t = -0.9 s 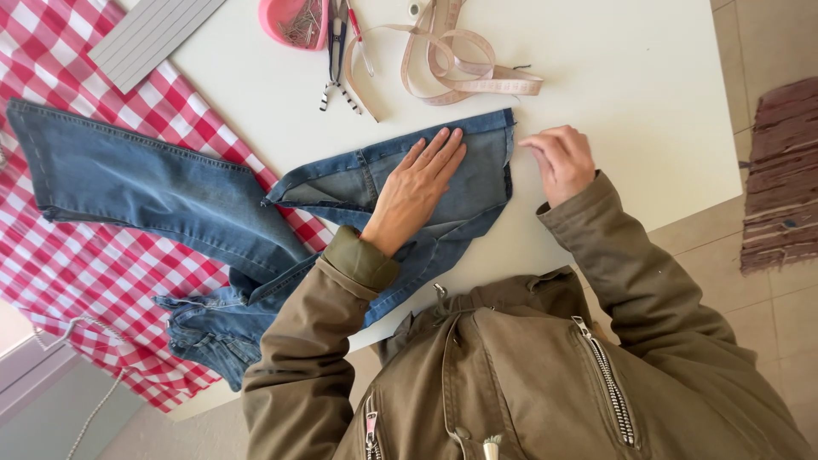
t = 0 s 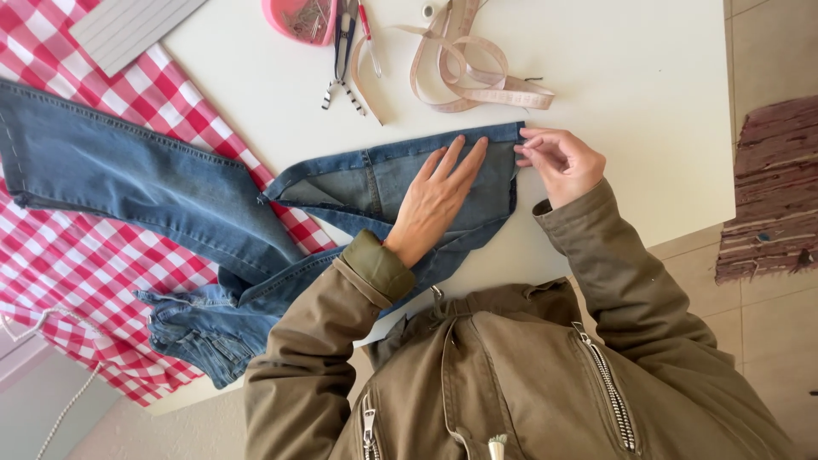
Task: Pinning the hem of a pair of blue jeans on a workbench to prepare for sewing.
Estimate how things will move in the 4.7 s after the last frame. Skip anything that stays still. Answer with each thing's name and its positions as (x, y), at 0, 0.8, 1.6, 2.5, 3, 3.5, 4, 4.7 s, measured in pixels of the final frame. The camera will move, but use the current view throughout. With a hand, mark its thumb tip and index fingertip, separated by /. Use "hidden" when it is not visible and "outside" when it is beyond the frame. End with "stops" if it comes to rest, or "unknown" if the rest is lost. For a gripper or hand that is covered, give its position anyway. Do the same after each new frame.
blue jeans: (291, 256) (289, 257) (293, 259) (300, 264) (300, 267) stops
left hand: (455, 188)/(475, 151) (480, 191)/(496, 137) (478, 188)/(494, 138) (498, 152)/(482, 139) (493, 148)/(484, 141) (496, 150)/(489, 141) (497, 158)/(496, 144) (500, 173)/(506, 153)
right hand: (531, 146)/(530, 142) (524, 149)/(527, 142) (520, 141)/(514, 137) (522, 149)/(513, 141) (520, 149)/(516, 145) (518, 154)/(514, 142) (518, 152)/(520, 148) (525, 160)/(521, 150)

